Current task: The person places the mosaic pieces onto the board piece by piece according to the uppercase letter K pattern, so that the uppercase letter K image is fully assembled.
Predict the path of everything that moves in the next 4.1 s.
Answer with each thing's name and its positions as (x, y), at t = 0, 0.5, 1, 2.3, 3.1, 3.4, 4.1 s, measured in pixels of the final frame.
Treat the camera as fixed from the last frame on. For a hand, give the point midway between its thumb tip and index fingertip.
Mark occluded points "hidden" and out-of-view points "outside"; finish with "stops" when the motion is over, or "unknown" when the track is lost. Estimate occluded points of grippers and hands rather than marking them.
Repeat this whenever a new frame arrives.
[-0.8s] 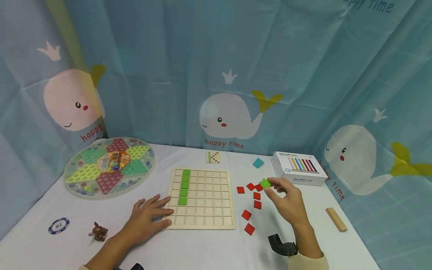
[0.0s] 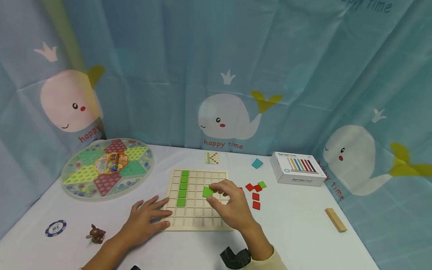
green square tile: (208, 192) (187, 201) (180, 210) stops
right hand: (202, 195) (181, 204) (174, 212) (231, 183) (260, 184) (260, 186) (264, 187)

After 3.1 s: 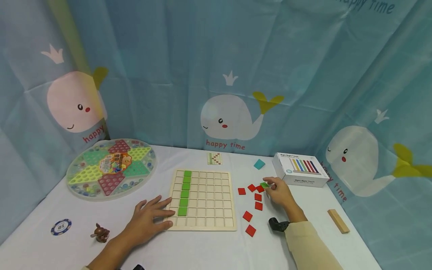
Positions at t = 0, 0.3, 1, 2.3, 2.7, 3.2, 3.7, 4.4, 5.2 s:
green square tile: (264, 184) (265, 185) (268, 185) (220, 198) (198, 204) (183, 216) (181, 221) stops
right hand: (262, 185) (262, 187) (266, 188) (217, 202) (193, 207) (179, 220) (176, 224) (220, 190) (243, 218)

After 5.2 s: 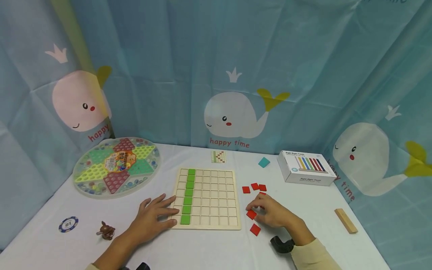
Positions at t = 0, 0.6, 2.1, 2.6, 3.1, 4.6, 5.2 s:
red square tile: (251, 214) (245, 191) (222, 173) stops
red square tile: (255, 229) (255, 229) (255, 229) (255, 229) (255, 229) (255, 219) (242, 184)
right hand: (247, 217) (241, 194) (217, 175) (219, 175) (239, 199) (252, 221) (238, 185)

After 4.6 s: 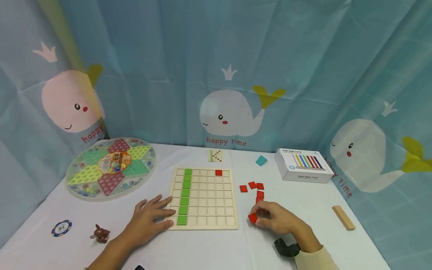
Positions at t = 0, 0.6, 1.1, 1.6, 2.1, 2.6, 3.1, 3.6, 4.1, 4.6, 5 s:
red square tile: (252, 218) (239, 183) (221, 173) (212, 176) stops
red square tile: (244, 188) (244, 188) (244, 188) (244, 188) (244, 188) (244, 188) (244, 188) (244, 188) (243, 188) (246, 180) (249, 173)
right hand: (249, 221) (235, 185) (214, 174) (207, 177) (207, 179) (217, 171) (250, 173) (244, 182) (241, 190) (244, 182) (245, 175)

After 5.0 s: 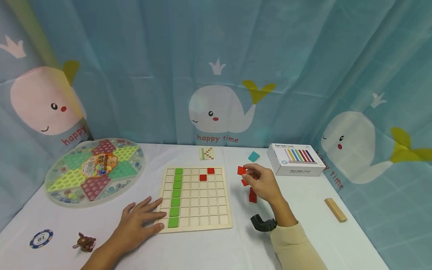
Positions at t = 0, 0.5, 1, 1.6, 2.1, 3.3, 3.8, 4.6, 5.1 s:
red square tile: (242, 170) (213, 170) (197, 181) (194, 185) stops
red square tile: (244, 182) (244, 182) (244, 182) (244, 182) (244, 182) (244, 182) (246, 173) (234, 167) (211, 170)
right hand: (238, 173) (210, 173) (193, 182) (191, 186) (205, 174) (241, 183) (243, 174) (232, 169) (207, 172)

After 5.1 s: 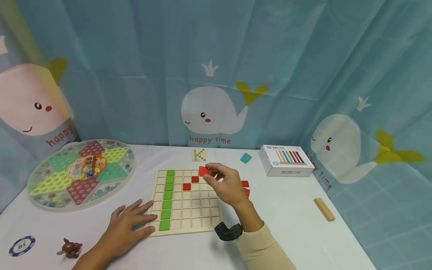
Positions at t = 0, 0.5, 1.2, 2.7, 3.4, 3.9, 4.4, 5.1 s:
red square tile: (203, 171) (184, 181) (177, 195) stops
red square tile: (245, 184) (245, 184) (245, 184) (245, 184) (245, 183) (246, 185) (246, 175) (202, 183)
right hand: (199, 173) (180, 183) (173, 196) (246, 178) (244, 185) (244, 187) (242, 177) (197, 184)

